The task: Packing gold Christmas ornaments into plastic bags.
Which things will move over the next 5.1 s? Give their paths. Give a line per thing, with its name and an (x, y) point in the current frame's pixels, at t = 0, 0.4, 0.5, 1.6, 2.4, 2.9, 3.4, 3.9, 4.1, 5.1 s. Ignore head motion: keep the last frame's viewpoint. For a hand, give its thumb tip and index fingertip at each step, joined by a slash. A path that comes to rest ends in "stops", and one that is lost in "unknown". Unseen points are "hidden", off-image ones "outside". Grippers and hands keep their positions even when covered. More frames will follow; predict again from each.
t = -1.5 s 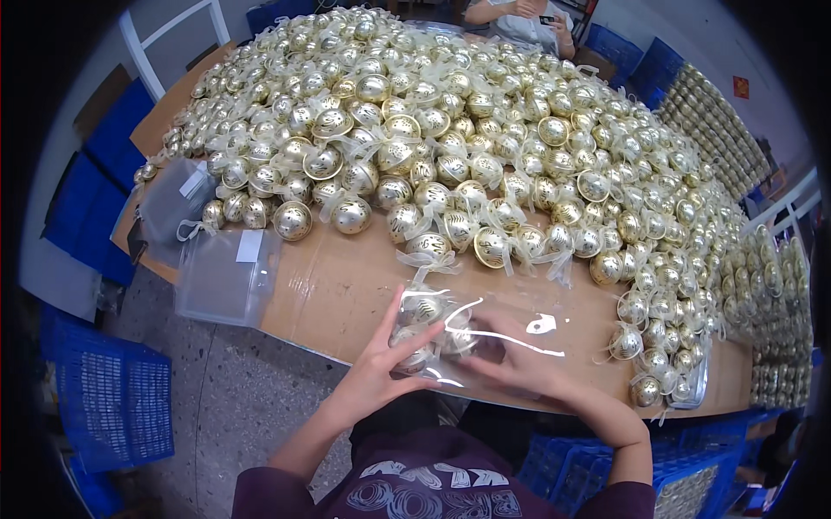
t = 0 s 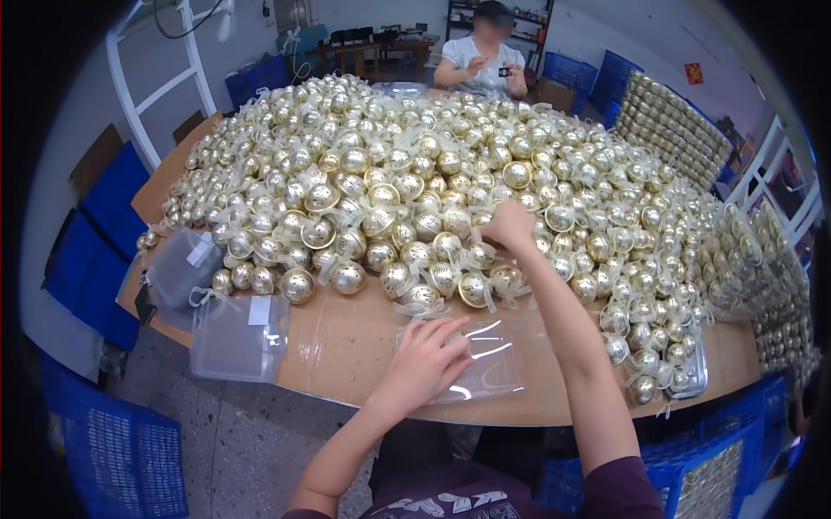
clear plastic bag: (461, 359) (467, 363) (482, 363) (482, 368) (424, 376) stops
gold ball ornament: (493, 234) (543, 279) (543, 335) (462, 383) hidden hidden hidden hidden hidden hidden
gold ball ornament: hidden hidden hidden hidden hidden (444, 255) (544, 325) (536, 315) (548, 313) (449, 361)
gold ball ornament: hidden hidden hidden hidden (332, 192) (479, 239) (582, 316) (564, 326) (587, 306) (567, 352)
left hand: (468, 363)/(459, 356) (466, 363)/(461, 348) (466, 360)/(462, 341) (478, 392)/(469, 351) (436, 396)/(426, 364) (427, 402)/(417, 369) (422, 401)/(413, 369) (422, 403)/(411, 370) (423, 402)/(412, 370) (427, 404)/(428, 364)
right hand: (478, 229)/(502, 214) (540, 304)/(544, 258) (543, 354)/(549, 316) (492, 399)/(478, 380) (337, 219)/(333, 184) (474, 264)/(465, 224) (567, 332)/(588, 302) (563, 345)/(567, 308) (584, 328)/(576, 299) (459, 394)/(459, 352)

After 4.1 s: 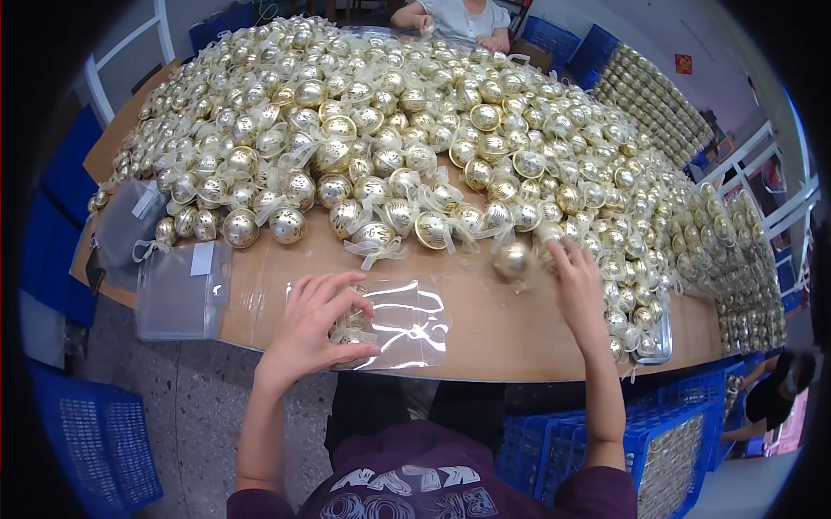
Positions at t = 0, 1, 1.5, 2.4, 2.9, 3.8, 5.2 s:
clear plastic bag: (383, 324) (371, 326) (385, 322) (374, 327) (450, 328) (508, 351) (501, 344)
gold ball ornament: (512, 259) (403, 308) (393, 304) (395, 299) (375, 277) hidden hidden
gold ball ornament: (553, 256) (532, 301) (535, 299) (401, 346) (407, 330) hidden hidden
left hand: (375, 353)/(362, 317) (379, 356)/(379, 309) (366, 354)/(387, 313) (379, 352)/(390, 311) (397, 355)/(394, 265) (451, 323)/(404, 305) (463, 324)/(443, 263)
right hand: (549, 279)/(542, 247) (415, 344)/(413, 297) (538, 329)/(552, 298) (426, 349)/(423, 319) (454, 328)/(475, 296) (501, 325)/(504, 311) (504, 309)/(505, 303)

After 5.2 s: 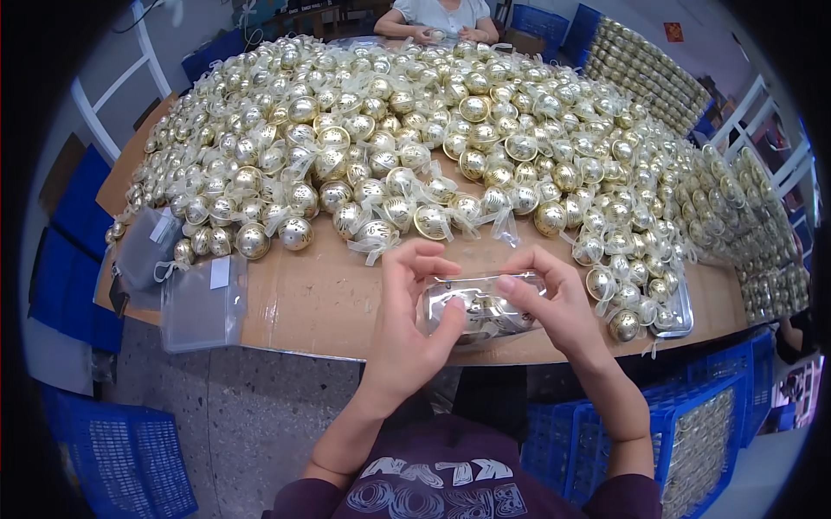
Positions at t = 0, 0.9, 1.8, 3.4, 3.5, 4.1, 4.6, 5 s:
clear plastic bag: (478, 309) (597, 268) (754, 171) hidden hidden hidden hidden hidden
clear plastic bag: hidden hidden hidden (296, 350) (309, 345) (447, 352) (498, 280) (497, 269)
left hand: (457, 302)/(431, 245) (469, 286)/(453, 267) (693, 146)/(686, 152) (350, 396)/(344, 365) (362, 397)/(360, 367) (434, 368)/(422, 324) (444, 285)/(452, 268) (485, 302)/(463, 253)
right hand: (499, 285)/(502, 281) (476, 339)/(568, 260) (722, 194)/(749, 212) (355, 334)/(348, 308) (362, 339)/(364, 295) (519, 327)/(534, 295) (563, 257)/(537, 263) (524, 300)/(540, 255)

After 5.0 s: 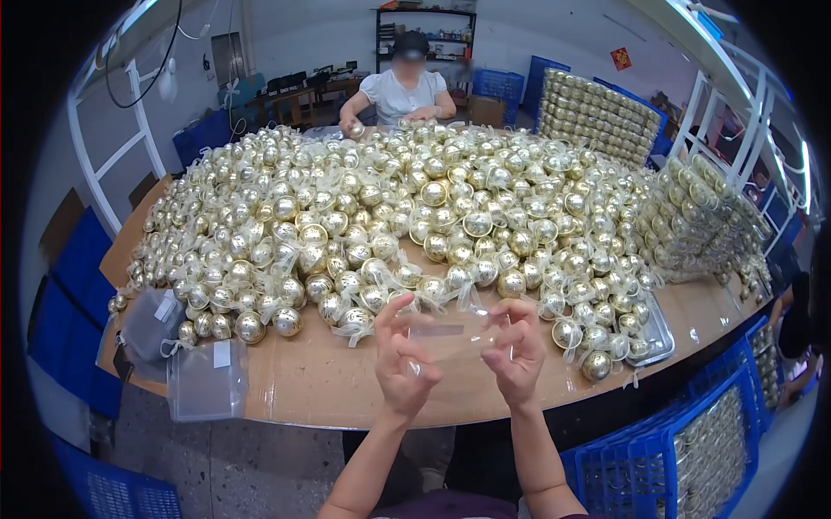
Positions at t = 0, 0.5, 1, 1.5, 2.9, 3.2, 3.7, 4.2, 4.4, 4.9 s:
clear plastic bag: (454, 340) (460, 322) (452, 314) (455, 325) (397, 408) (426, 402) (441, 412) (429, 400) (434, 399) (438, 396)
gold ball ornament: (567, 332) (567, 332) hidden hidden (543, 337) (521, 329) (539, 370) (416, 410) (429, 405) (410, 413)
left hand: (447, 369)/(425, 331) (444, 327)/(416, 298) (440, 317)/(404, 315) (444, 329)/(408, 315) (326, 406)/(313, 379) (371, 409)/(376, 379) (404, 439)/(407, 401) (391, 432)/(399, 396) (398, 431)/(406, 393) (405, 434)/(406, 392)
right hand: (481, 362)/(493, 322) (496, 323)/(512, 285) (467, 326)/(471, 311) (470, 332)/(476, 315) (542, 357)/(554, 330) (520, 345)/(524, 319) (524, 393)/(536, 354) (477, 443)/(445, 419) (484, 425)/(451, 403) (421, 428)/(395, 385)

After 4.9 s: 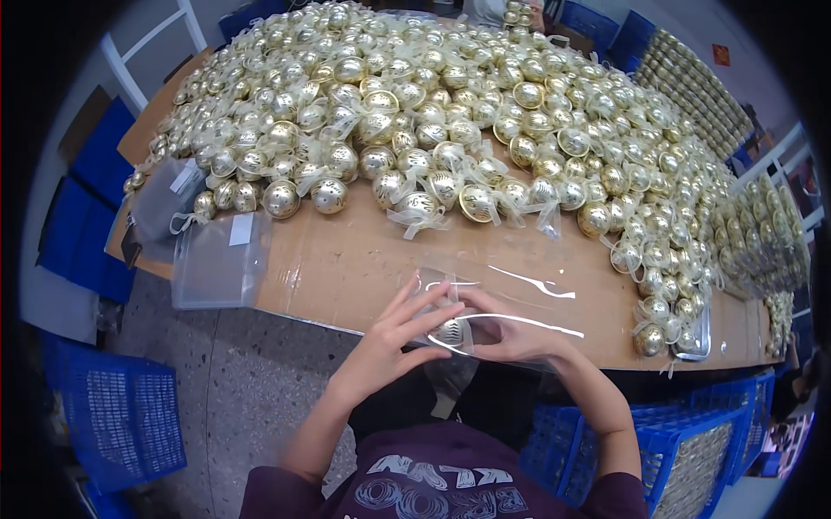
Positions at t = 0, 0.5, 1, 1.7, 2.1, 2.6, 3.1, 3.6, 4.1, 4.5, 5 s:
clear plastic bag: (493, 322) (488, 319) (489, 318) (493, 315) (496, 321) (490, 303) (472, 289) (481, 294) (469, 291) (471, 293) (478, 292)
gold ball ornament: (451, 331) (440, 319) (431, 280) (440, 284) (445, 285) (436, 272) (422, 267) (426, 271) (411, 259) (413, 262) hidden
gold ball ornament: (648, 340) (648, 340) (648, 340) (595, 336) (497, 341) (442, 314) (417, 299) (420, 300) (413, 299) (414, 300) hidden
gold ball ornament: hidden hidden hidden hidden hidden hidden (503, 120) (497, 130) (573, 284) (541, 297) (460, 284)
left hand: (442, 357)/(458, 308) (443, 358)/(447, 317) (433, 353)/(445, 309) (438, 351)/(447, 304) (445, 352)/(458, 308) (445, 350)/(455, 308) (431, 337)/(443, 305) (436, 339)/(447, 309) (424, 336)/(433, 298) (426, 336)/(436, 297) (459, 328)/(440, 315)
right hand: (462, 354)/(443, 296) (451, 342)/(438, 295) (558, 333)/(568, 303) (576, 357)/(603, 318) (511, 366)/(505, 315) (457, 329)/(448, 296) (542, 253)/(534, 258) (488, 151)/(497, 118) (558, 313)/(590, 265) (530, 325)/(542, 279) (474, 305)/(475, 267)

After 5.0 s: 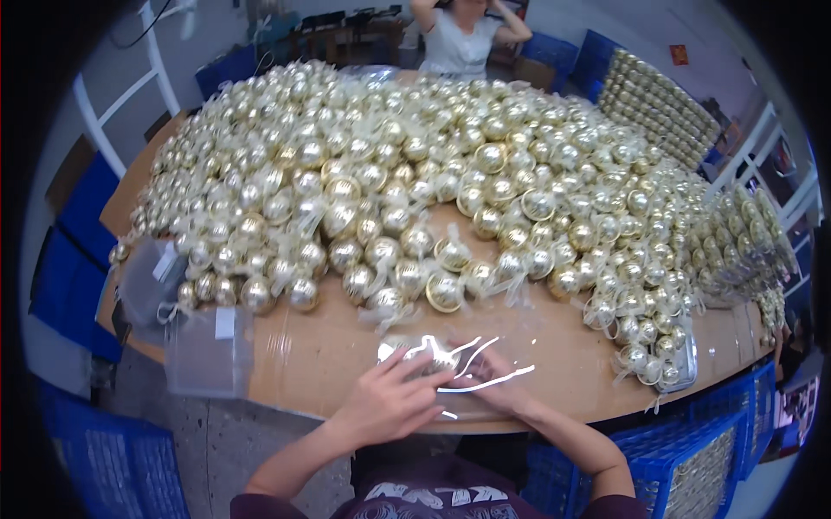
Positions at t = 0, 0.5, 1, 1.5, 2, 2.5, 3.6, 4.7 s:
gold ball ornament: hidden hidden hidden hidden (432, 150) (552, 293) (486, 388) hidden
left hand: (439, 411)/(419, 401) (447, 391)/(457, 382) (454, 389)/(468, 382) (453, 392)/(466, 384) (463, 387)/(461, 379) (454, 381)/(454, 375) (459, 378)/(460, 369) (473, 400)/(469, 365)
right hand: (453, 382)/(452, 343) (489, 207)/(486, 191) (442, 160)/(436, 143) (410, 161)/(403, 134) (438, 171)/(425, 130) (546, 313)/(548, 270) (497, 411)/(490, 368) (525, 249)/(523, 240)

